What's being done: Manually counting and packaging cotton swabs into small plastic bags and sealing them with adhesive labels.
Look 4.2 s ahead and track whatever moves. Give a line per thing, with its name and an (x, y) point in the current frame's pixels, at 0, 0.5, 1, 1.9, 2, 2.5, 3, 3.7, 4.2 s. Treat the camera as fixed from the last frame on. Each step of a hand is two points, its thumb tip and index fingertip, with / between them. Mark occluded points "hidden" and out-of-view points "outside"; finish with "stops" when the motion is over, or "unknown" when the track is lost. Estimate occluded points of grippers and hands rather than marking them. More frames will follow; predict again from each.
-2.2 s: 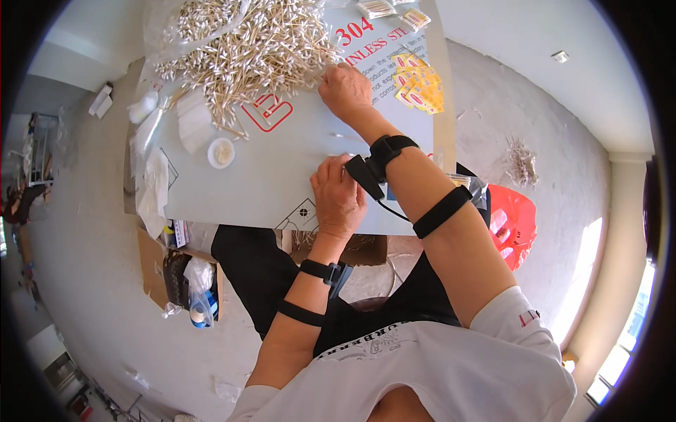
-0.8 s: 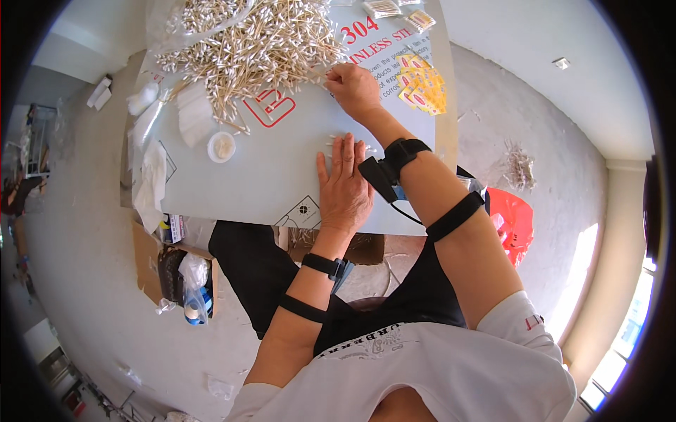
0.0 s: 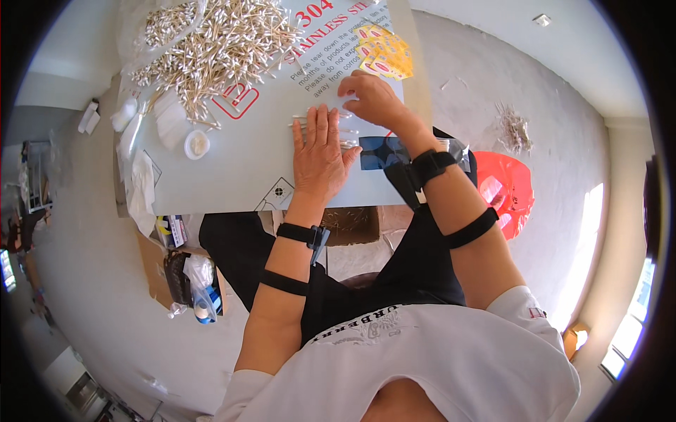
bunch of wooden cotton swabs: (339, 132) (341, 140) (357, 141) (353, 146) (355, 146) (356, 141) (352, 143) (358, 142) (359, 143)
left hand: (354, 147)/(333, 110) (323, 123)/(313, 103) (367, 154)/(350, 116) (327, 130)/(319, 105) (334, 140)/(323, 111) (358, 157)/(350, 124) (336, 125)/(314, 101) (366, 167)/(357, 125) (365, 165)/(355, 125)
right hand: (343, 108)/(344, 100) (360, 120)/(356, 103) (393, 127)/(384, 114) (383, 122)/(376, 107) (389, 122)/(380, 107) (389, 120)/(381, 105) (372, 123)/(369, 106) (376, 154)/(377, 151) (372, 145)/(364, 129)

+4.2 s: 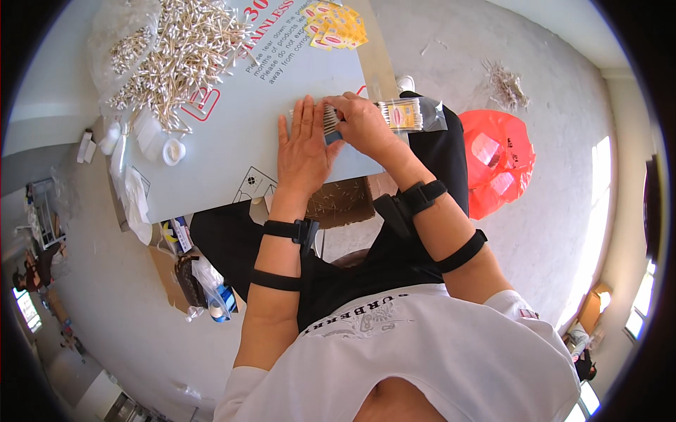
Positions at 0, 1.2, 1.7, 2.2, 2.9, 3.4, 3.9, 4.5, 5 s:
bunch of wooden cotton swabs: (326, 119) (377, 116) (372, 117) (382, 116) hidden hidden hidden hidden hidden
left hand: (338, 140)/(318, 103) (384, 137)/(370, 100) (359, 105)/(355, 84) (371, 97)/(370, 80) (360, 97)/(346, 80) (229, 78)/(209, 65) (254, 117)/(241, 85) (223, 102)/(215, 70) (266, 121)/(265, 113)
right hand: (341, 119)/(329, 104) (392, 117)/(395, 90) (405, 94)/(399, 96) (409, 94)/(395, 98) (422, 95)/(412, 99) (351, 104)/(349, 90) (266, 92)/(269, 64) (314, 96)/(310, 81) (321, 108)/(322, 105)

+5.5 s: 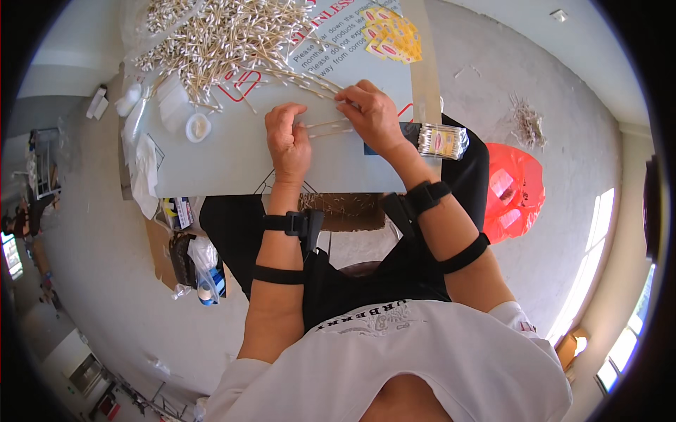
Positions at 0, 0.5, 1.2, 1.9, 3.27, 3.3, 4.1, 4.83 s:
left hand: (300, 127)/(304, 110) (294, 115)/(297, 97) (329, 139)/(330, 120) (325, 131)/(327, 122) (288, 94)/(286, 70) (287, 93)/(285, 69) (300, 72)/(301, 67) (298, 108)/(298, 104)
right hand: (340, 107)/(341, 100) (345, 106)/(350, 104) (350, 114)/(351, 108) (352, 119)/(356, 116) (328, 87)/(334, 74) (330, 87)/(337, 74) (363, 107)/(367, 105) (362, 110)/(365, 106)

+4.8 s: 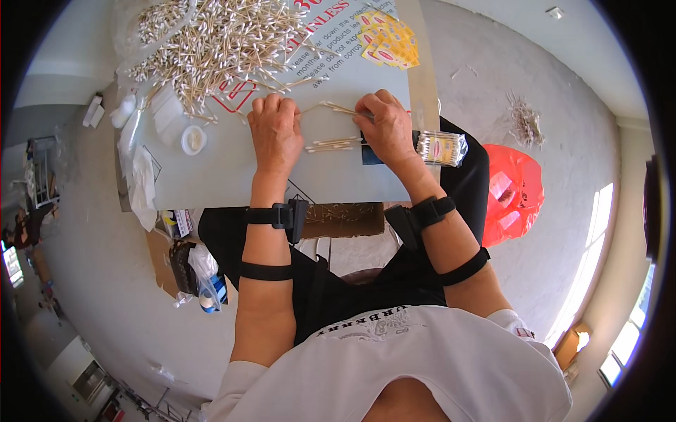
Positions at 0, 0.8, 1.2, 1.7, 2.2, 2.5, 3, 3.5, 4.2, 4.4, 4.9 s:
bunch of wooden cotton swabs: (332, 145) (332, 145) (332, 145) (332, 145) (332, 145) (332, 145) (332, 145) (347, 150) (344, 143) (343, 143) (358, 136)
left hand: (295, 117)/(295, 113) (293, 119)/(292, 108) (280, 99)/(278, 89) (271, 88)/(270, 85) (285, 89)/(288, 82) (297, 89)/(298, 85) (280, 94)/(281, 74) (359, 162)/(331, 121) (315, 127)/(305, 100) (311, 126)/(297, 99) (371, 157)/(352, 109)
right hand: (360, 117)/(362, 113) (327, 84)/(325, 72) (325, 80)/(327, 76) (352, 100)/(356, 98) (342, 114)/(347, 104) (315, 92)/(319, 86) (347, 90)/(348, 91) (349, 119)/(343, 115) (378, 115)/(370, 98) (371, 110)/(365, 92) (394, 121)/(390, 105)

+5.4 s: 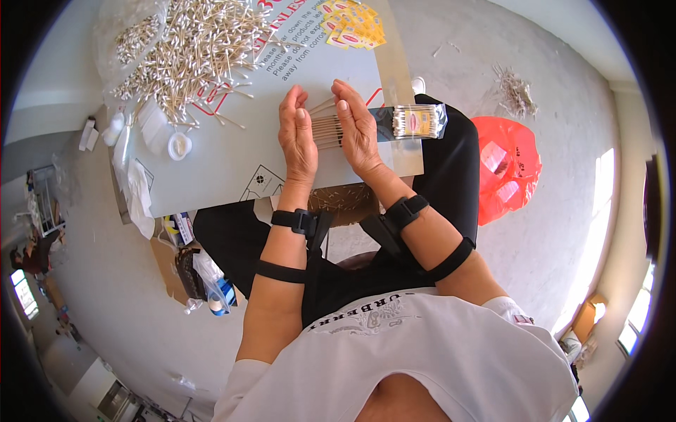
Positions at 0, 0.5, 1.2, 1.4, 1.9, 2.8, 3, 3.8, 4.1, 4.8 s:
bunch of wooden cotton swabs: (324, 126) (322, 128) (327, 129) (331, 128) (349, 126) (384, 122) (391, 121) (399, 122) hidden hidden
left hand: (296, 107)/(294, 86) (295, 111)/(291, 88) (326, 122)/(294, 94) (330, 121)/(302, 91) (360, 144)/(343, 104) (392, 141)/(379, 103) (399, 144)/(387, 106) (387, 103)/(377, 83) (381, 105)/(368, 84) (396, 109)/(377, 84)
right hand: (343, 99)/(339, 82) (339, 103)/(336, 86) (349, 107)/(343, 89) (345, 109)/(341, 90) (406, 121)/(406, 94) (405, 118)/(402, 94) (406, 118)/(402, 95) (428, 104)/(413, 110) (440, 108)/(419, 107) (423, 134)/(440, 87)

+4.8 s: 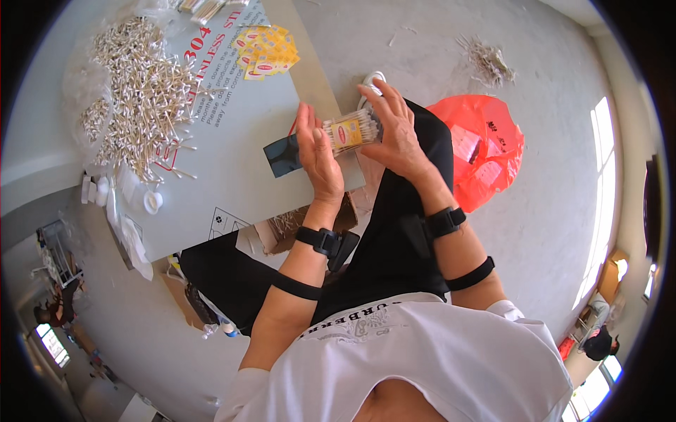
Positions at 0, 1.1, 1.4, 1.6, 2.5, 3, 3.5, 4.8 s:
clear plastic swab bag with yellow label: (352, 131) (347, 133) (344, 133) (343, 135) (345, 135) (346, 137) (403, 115) (294, 192)
right hand: (365, 140)/(369, 86) (356, 115)/(361, 99) (366, 138)/(344, 113) (357, 134)/(343, 115) (355, 145)/(337, 120) (354, 150)/(337, 120) (412, 95)/(412, 92) (313, 183)/(297, 162)

